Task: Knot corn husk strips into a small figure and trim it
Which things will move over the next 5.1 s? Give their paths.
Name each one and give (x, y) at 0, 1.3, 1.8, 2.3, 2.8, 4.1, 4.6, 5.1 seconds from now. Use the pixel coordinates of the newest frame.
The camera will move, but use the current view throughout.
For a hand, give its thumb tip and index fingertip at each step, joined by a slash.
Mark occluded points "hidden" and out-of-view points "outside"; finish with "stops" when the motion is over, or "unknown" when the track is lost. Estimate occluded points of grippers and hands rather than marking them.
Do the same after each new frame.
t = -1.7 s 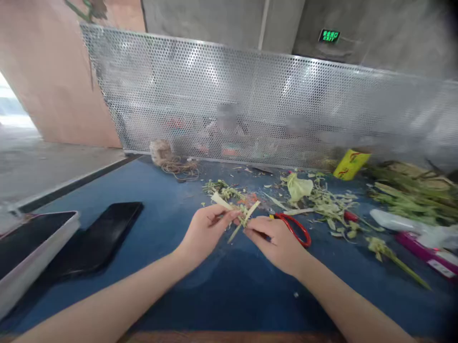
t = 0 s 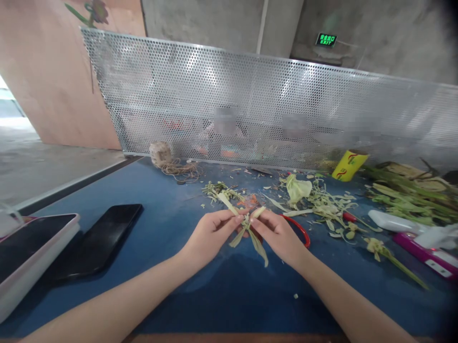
left hand: (243, 219)/(251, 222) (247, 229)/(244, 214) (250, 243)/(247, 237) (248, 220)/(248, 221) (247, 224)/(244, 221) (247, 227)/(245, 219) (247, 228)/(243, 227) (244, 224)/(241, 225)
right hand: (248, 221)/(246, 227) (248, 224)/(253, 234) (254, 216)/(261, 235) (259, 216)/(259, 216) (249, 235)/(243, 235) (247, 220)/(249, 222) (249, 237)/(241, 237) (245, 246)/(244, 229)

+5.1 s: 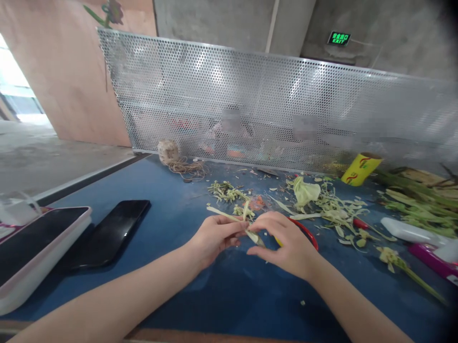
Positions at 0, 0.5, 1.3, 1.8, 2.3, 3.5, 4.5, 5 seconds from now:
knotted corn husk figure: (247, 226) (248, 223) (250, 230) (251, 228) (253, 229) (257, 233) (250, 231) (252, 236)
left hand: (251, 225)/(248, 225) (253, 223)/(247, 219) (254, 231)/(251, 228) (257, 232)/(252, 228) (251, 237)/(255, 234) (257, 245)/(267, 244) (263, 241)/(262, 244) (266, 239)/(268, 250)
right hand: (251, 247)/(251, 230) (255, 222)/(253, 230) (259, 237)/(252, 239) (254, 232)/(261, 236) (252, 243)/(260, 236) (254, 233)/(271, 235) (256, 234)/(248, 224) (256, 238)/(263, 236)

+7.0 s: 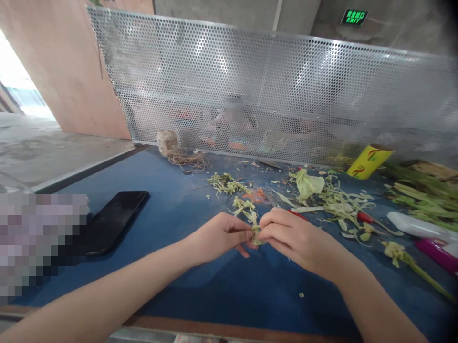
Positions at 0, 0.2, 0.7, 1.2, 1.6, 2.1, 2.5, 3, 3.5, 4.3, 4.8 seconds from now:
knotted corn husk figure: (255, 233) (254, 232) (252, 230) (257, 223) (254, 220) (255, 218) (253, 219) (253, 218) (253, 217) (254, 220) (255, 221)
left hand: (261, 237)/(262, 247) (260, 236)/(262, 246) (257, 232)/(261, 240) (258, 230)/(262, 228) (256, 225)/(260, 225) (256, 223)/(256, 223) (257, 222)/(253, 221) (258, 220)/(250, 220) (256, 218)/(250, 221) (262, 238)/(263, 229) (262, 237)/(262, 232)
right hand: (267, 239)/(258, 248) (262, 241)/(259, 246) (259, 234)/(259, 245) (263, 225)/(264, 214) (258, 227)/(259, 226) (262, 223)/(263, 224) (263, 225)/(262, 230) (260, 225)/(260, 228) (259, 224)/(258, 226) (255, 229)/(254, 215) (253, 236)/(250, 217)

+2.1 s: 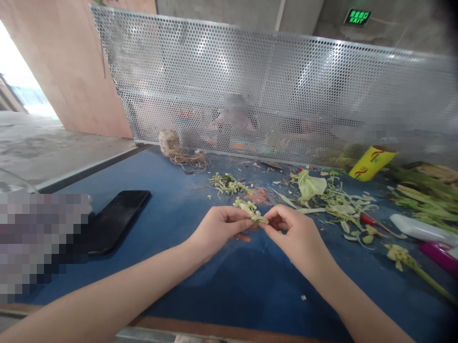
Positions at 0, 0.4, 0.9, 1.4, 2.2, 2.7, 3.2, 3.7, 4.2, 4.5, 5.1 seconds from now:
knotted corn husk figure: (257, 219) (256, 220) (256, 219) (255, 218) (256, 221) (257, 222) (258, 220) (255, 218) (257, 216) (259, 214) (246, 211)
left hand: (259, 225)/(258, 225) (260, 223)/(255, 222) (260, 222)/(252, 221) (258, 219)/(252, 222) (265, 240)/(265, 230) (265, 238)/(265, 233) (263, 239)/(250, 207) (261, 241)/(251, 209) (264, 222)/(256, 225) (257, 214)/(246, 222) (243, 200)/(239, 209)
right hand: (264, 224)/(265, 225) (265, 226)/(264, 231) (262, 227)/(262, 230) (261, 225)/(260, 227) (257, 231)/(257, 216) (255, 237)/(252, 218) (255, 227)/(251, 221) (255, 225)/(250, 217) (255, 220)/(255, 213) (265, 211)/(265, 206) (248, 206)/(250, 204)

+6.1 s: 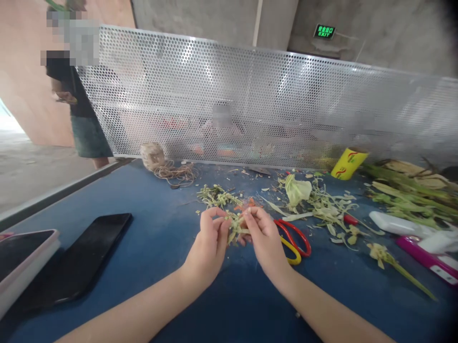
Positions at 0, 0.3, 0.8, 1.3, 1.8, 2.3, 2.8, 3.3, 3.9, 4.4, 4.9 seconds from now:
knotted corn husk figure: (236, 225) (238, 225) (241, 223) (237, 220) (238, 225) (244, 225) (245, 226) (240, 225) (241, 224) (244, 231) (245, 227)
left hand: (227, 224)/(225, 220) (229, 228)/(229, 227) (229, 227)/(228, 226) (218, 215)/(216, 205) (232, 223)/(232, 215) (237, 241)/(234, 210) (239, 230)/(240, 226) (229, 228)/(234, 227) (232, 227)/(237, 231) (253, 250)/(239, 229) (249, 247)/(240, 232)
right hand: (246, 211)/(245, 218) (239, 217)/(247, 228) (250, 213)/(254, 222) (245, 221)/(247, 210) (239, 225)/(238, 227) (255, 213)/(254, 218) (252, 216)/(252, 219) (243, 239)/(245, 212) (240, 234)/(240, 223) (243, 223)/(250, 232) (249, 217)/(255, 226)

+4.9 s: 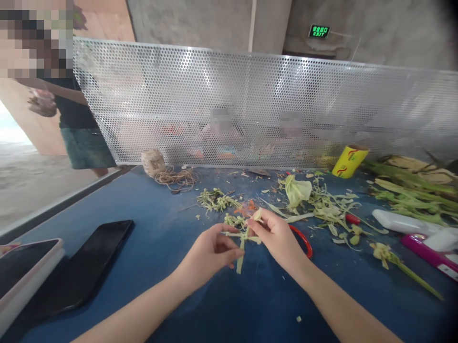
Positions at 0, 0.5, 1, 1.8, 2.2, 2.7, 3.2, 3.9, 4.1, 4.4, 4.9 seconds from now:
knotted corn husk figure: (244, 232) (241, 236) (238, 230) stops
left hand: (248, 252)/(239, 236) (241, 237)/(239, 238) (231, 232)/(230, 237) (238, 228)/(235, 236) (240, 230)/(236, 234) (237, 230)/(230, 240) (240, 237)/(226, 223) (239, 237)/(237, 237) (236, 234)/(233, 243) (235, 229)/(232, 238) (236, 239)/(235, 220)
right hand: (247, 221)/(254, 230) (239, 238)/(247, 235) (244, 244)/(245, 230) (242, 230)/(238, 229) (243, 227)/(247, 237) (246, 223)/(251, 236) (242, 234)/(245, 226) (238, 248)/(241, 215) (238, 249)/(239, 215) (240, 248)/(242, 221) (235, 240)/(237, 239)

